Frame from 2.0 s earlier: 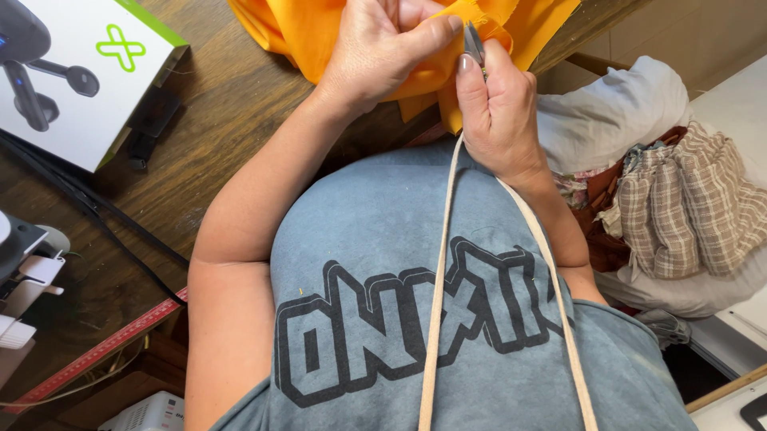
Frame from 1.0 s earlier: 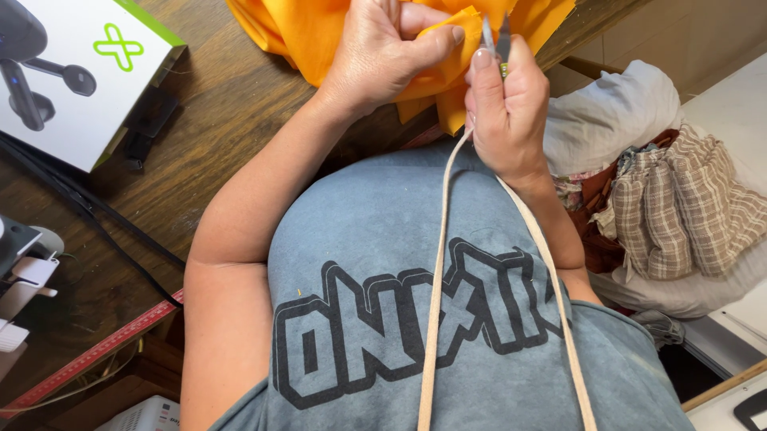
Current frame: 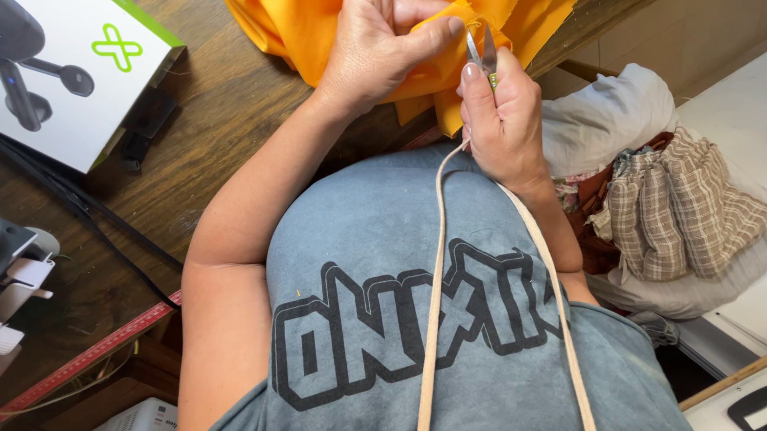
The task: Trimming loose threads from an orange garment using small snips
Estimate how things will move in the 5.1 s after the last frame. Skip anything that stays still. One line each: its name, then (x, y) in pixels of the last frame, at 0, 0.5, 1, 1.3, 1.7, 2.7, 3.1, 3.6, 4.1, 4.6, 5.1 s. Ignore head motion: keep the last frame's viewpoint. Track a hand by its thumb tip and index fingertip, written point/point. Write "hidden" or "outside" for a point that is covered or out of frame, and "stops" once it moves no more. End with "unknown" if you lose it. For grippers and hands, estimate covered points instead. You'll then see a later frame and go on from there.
orange garment: (419, 42) (418, 43) (417, 42) (417, 42) (415, 43) (417, 39) (423, 38) (430, 41) (425, 30) outside outside
small green-handled thread snips: (487, 69) (487, 70) (487, 69) (488, 71) (480, 69) (572, 68) (556, 28) (547, 34) (491, 84) (511, 74) (508, 77)
left hand: (456, 25)/(457, 24) (456, 27)/(451, 33) (459, 27)/(424, 43) (469, 41)/(470, 11) (465, 44)/(470, 11) (458, 20)/(461, 29) (469, 49)/outside (474, 51)/(475, 46) (470, 17)/(470, 23) (474, 35)/(475, 37) (483, 43)/(480, 51)
right hand: (470, 66)/(472, 94) (473, 64)/(473, 89) (472, 63)/(469, 82) (474, 63)/(471, 87) (472, 67)/(477, 92) (529, 62)/(534, 64) (498, 25)/(498, 36) (507, 36)/(504, 42) (477, 82)/(462, 96) (533, 33)/(492, 96) (521, 45)/(496, 99)

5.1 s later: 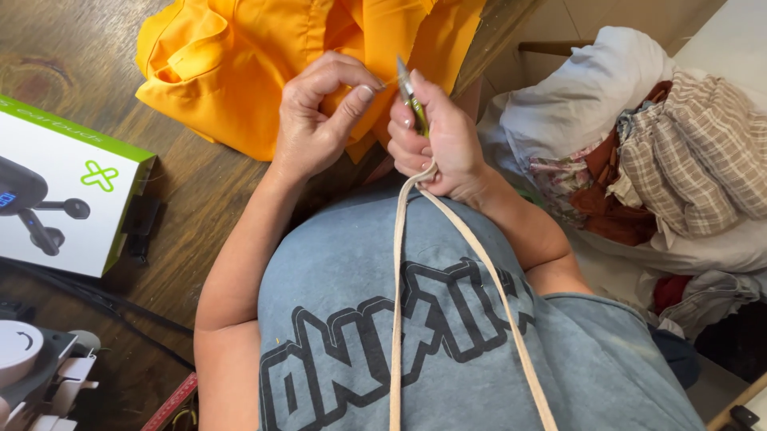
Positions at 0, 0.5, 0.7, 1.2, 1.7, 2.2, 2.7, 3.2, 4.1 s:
orange garment: (312, 46) (312, 46) (312, 46) (300, 86) stops
small green-handled thread snips: (413, 103) (505, 63) (437, 60) (449, 62) (387, 107) (388, 108) (386, 106) (389, 106) (446, 56)
left hand: (372, 86)/(377, 91) (340, 57)/(342, 53) (341, 37)/(347, 32) (332, 62)/(342, 76) (336, 59)/(350, 75) (340, 67)/(356, 70) (343, 67)/(359, 77) (342, 67)/(356, 77) (328, 82)/(311, 92)
right hand: (414, 74)/(410, 124) (450, 63)/(462, 66) (383, 95)/(416, 81) (410, 65)/(426, 59) (372, 110)/(382, 118) (374, 110)/(379, 116) (371, 108)/(374, 114) (375, 107)/(377, 113) (415, 60)/(422, 65)

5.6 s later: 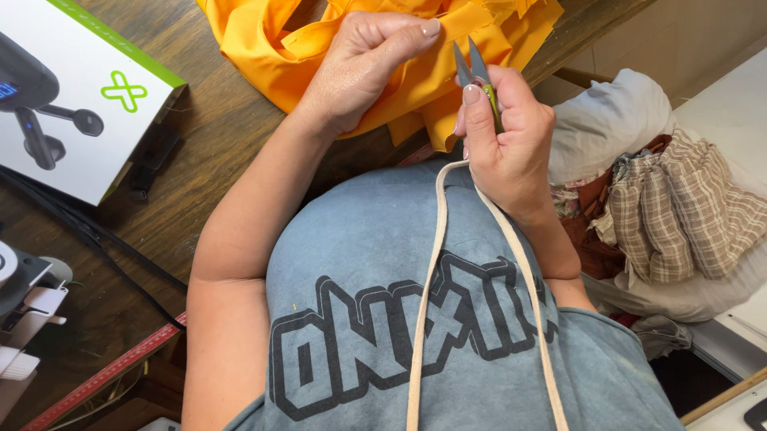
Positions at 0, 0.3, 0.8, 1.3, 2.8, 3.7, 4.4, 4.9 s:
small green-handled thread snips: (481, 86) (481, 86) (472, 88) (471, 89) (467, 108) (464, 102) (466, 99) (532, 85)
left hand: (435, 30)/(412, 64) (443, 41)/(454, 59) (449, 67)/(438, 75) (447, 42)/(457, 59) (450, 63)/(455, 55) (449, 57)/(453, 64) (446, 53)/(449, 65) (449, 50)/(425, 78)
right hand: (472, 88)/(462, 88) (474, 87)/(462, 87) (468, 89)/(460, 95) (470, 86)/(455, 98) (485, 78)/(450, 117) (475, 71)/(454, 113) (477, 69)/(454, 110) (497, 84)/(499, 71)

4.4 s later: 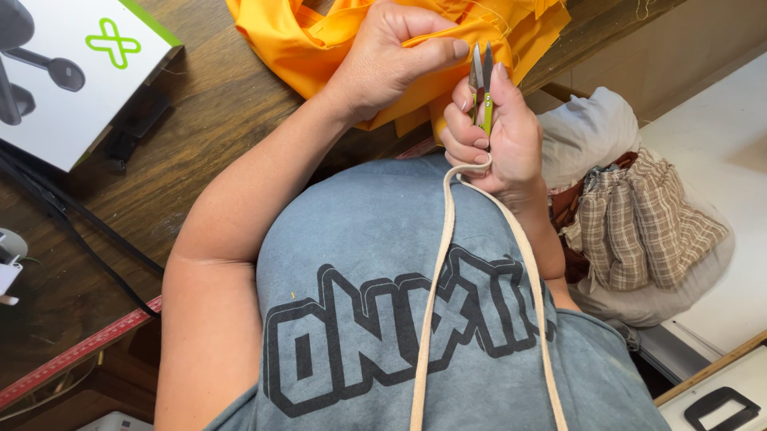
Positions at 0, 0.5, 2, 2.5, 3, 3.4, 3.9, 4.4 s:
orange garment: (395, 43) (397, 43) outside outside (390, 11) (356, 42) (362, 47) (359, 40)
small green-handled thread snips: (482, 96) (553, 87) (507, 97) (556, 137) (549, 148) (536, 102) (527, 126) (517, 115)
left hand: (464, 46)/(465, 60) (468, 44)/(441, 70) (481, 115)/(503, 51) (473, 90)/(473, 67) (469, 60)/(432, 82) (468, 64)/(436, 83) (485, 81)/(502, 80) (483, 68)/(472, 87)
right hand: (497, 66)/(469, 106) (520, 83)/(521, 70) (488, 94)/(488, 95) (542, 120)/(547, 117) (531, 122)/(528, 111) (500, 70)/(506, 63) (500, 88)/(506, 90) (497, 94)/(499, 99)

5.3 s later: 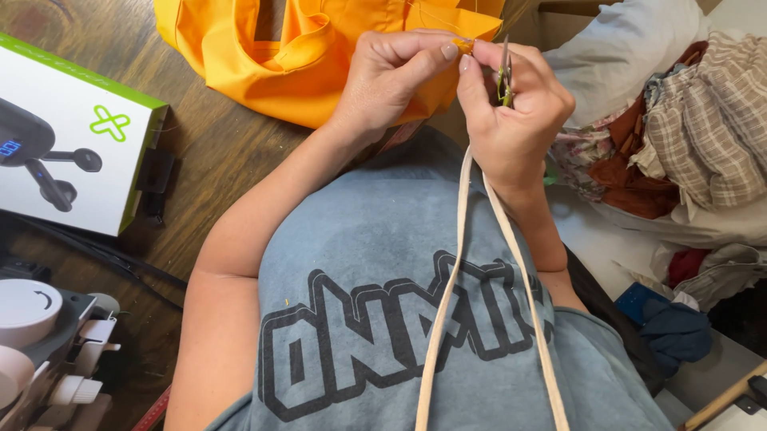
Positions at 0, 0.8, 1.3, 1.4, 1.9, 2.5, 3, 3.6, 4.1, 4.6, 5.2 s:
orange garment: (324, 50) (325, 56) (327, 60) (326, 59) (329, 62) (329, 65) (329, 63) (333, 65) (333, 62) (332, 66) (324, 68)
small green-handled thread snips: (505, 79) (567, 101) (514, 71) (510, 68) (519, 74) (517, 74) (586, 81) (507, 101) (507, 84) (551, 67) (481, 79)
left hand: (451, 50)/(465, 44) (444, 43)/(454, 50) (451, 53)/(465, 53) (452, 57)/(459, 60) (471, 77)/(481, 64) (466, 74)/(464, 78) (452, 59)/(455, 68) (457, 62)/(467, 62) (458, 63)/(465, 72) (452, 57)/(455, 71) (435, 45)/(432, 61)
right hand: (470, 55)/(475, 51) (532, 87)/(530, 101) (477, 54)/(493, 37) (484, 46)/(504, 59) (489, 75)/(483, 84) (480, 75)/(484, 81) (543, 76)/(537, 83) (483, 73)/(484, 68) (484, 70)/(483, 78) (516, 50)/(507, 65) (466, 71)/(467, 79)

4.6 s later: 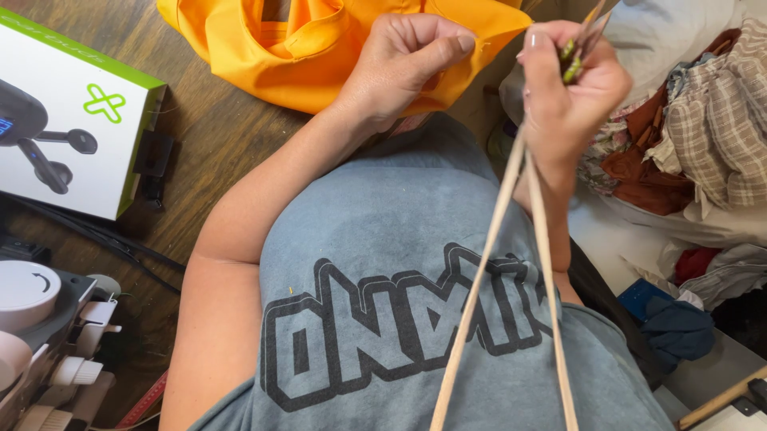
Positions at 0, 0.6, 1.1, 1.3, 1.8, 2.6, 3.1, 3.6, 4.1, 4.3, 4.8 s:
orange garment: (338, 46) (329, 48) (323, 55) (325, 56) (324, 54) (326, 44) stops
small green-handled thread snips: (576, 53) (499, 64) (497, 63) (496, 64) (499, 61) (464, 43) (469, 48) (468, 51) (492, 25) (489, 54) (500, 52)
left hand: (468, 39)/(470, 54) (450, 25)/(446, 42) (448, 26)/(449, 41) (448, 28)/(441, 46) (450, 30)/(448, 47) (424, 6)/(412, 27) (424, 14)/(423, 27) (426, 11)/(413, 32) (431, 24)/(439, 27) (435, 27)/(445, 33) (449, 45)/(440, 42)
right hand: (538, 32)/(528, 49) (483, 54)/(483, 64) (481, 53)/(481, 67) (481, 54)/(480, 71) (483, 52)/(478, 64) (448, 36)/(447, 49) (454, 39)/(454, 57) (453, 41)/(455, 64) (478, 19)/(473, 26) (445, 36)/(452, 27) (482, 38)/(484, 48)

